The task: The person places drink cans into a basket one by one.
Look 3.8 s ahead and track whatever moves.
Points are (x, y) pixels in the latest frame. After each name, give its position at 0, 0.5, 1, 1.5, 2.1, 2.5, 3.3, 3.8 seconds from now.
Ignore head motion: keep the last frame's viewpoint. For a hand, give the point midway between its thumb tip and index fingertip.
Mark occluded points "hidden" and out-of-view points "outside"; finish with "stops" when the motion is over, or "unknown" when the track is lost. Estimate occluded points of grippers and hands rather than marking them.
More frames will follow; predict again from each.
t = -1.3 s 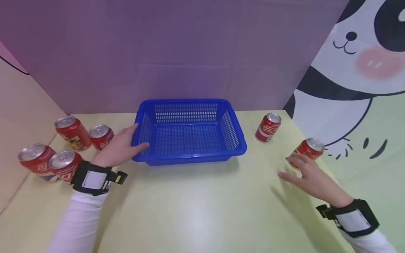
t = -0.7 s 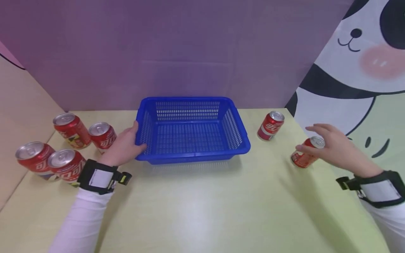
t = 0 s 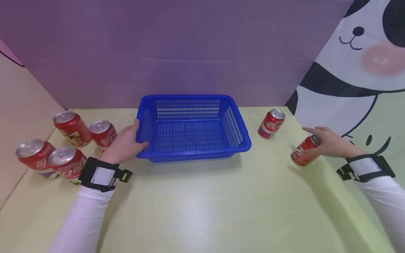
red cola can: (306, 150) (306, 150) (306, 150) (302, 151) (299, 152) (268, 112) (215, 112) (213, 113)
right hand: (303, 142) (297, 139) (295, 144) (298, 152) (293, 151) (265, 116) (213, 115) (211, 115)

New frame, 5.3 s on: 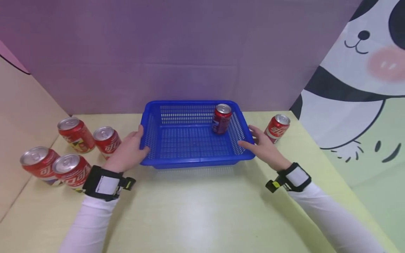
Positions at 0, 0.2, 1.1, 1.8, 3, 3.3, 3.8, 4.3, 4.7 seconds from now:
red cola can: (108, 142) (108, 142) (108, 142) (108, 142) (113, 147) stops
left hand: (146, 135) (147, 135) (146, 135) (124, 117) (127, 139) (125, 144) stops

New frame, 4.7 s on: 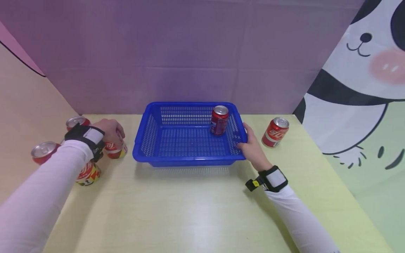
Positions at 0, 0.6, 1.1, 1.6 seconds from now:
red cola can: (115, 145) (116, 145) (120, 117) (146, 110)
left hand: (125, 143) (125, 143) (128, 118) (154, 112)

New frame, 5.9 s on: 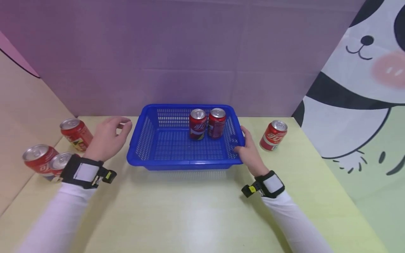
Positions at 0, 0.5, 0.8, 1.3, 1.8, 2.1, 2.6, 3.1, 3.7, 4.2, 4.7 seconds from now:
left hand: (132, 121) (142, 126) stops
right hand: (240, 137) (240, 137) (240, 137) (239, 137) (240, 132) (264, 122) (267, 123) (261, 129) (267, 139) stops

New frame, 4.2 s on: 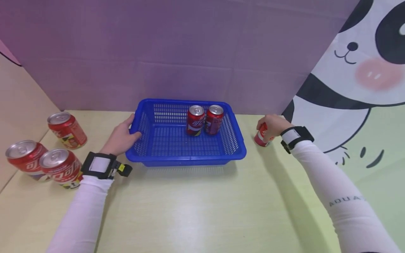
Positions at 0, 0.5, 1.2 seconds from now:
red cola can: (265, 133) (265, 133) (234, 95)
right hand: (262, 135) (262, 135) (234, 97)

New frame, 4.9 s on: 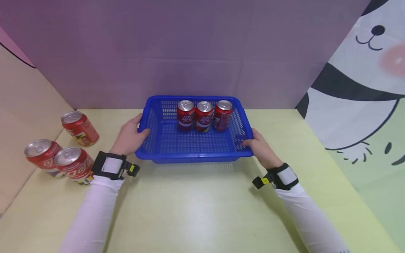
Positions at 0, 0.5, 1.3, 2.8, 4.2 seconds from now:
red cola can: (77, 165) (77, 165) (77, 165) (88, 170) (202, 122)
left hand: (146, 120) (124, 134) (101, 142) (99, 166) (201, 125)

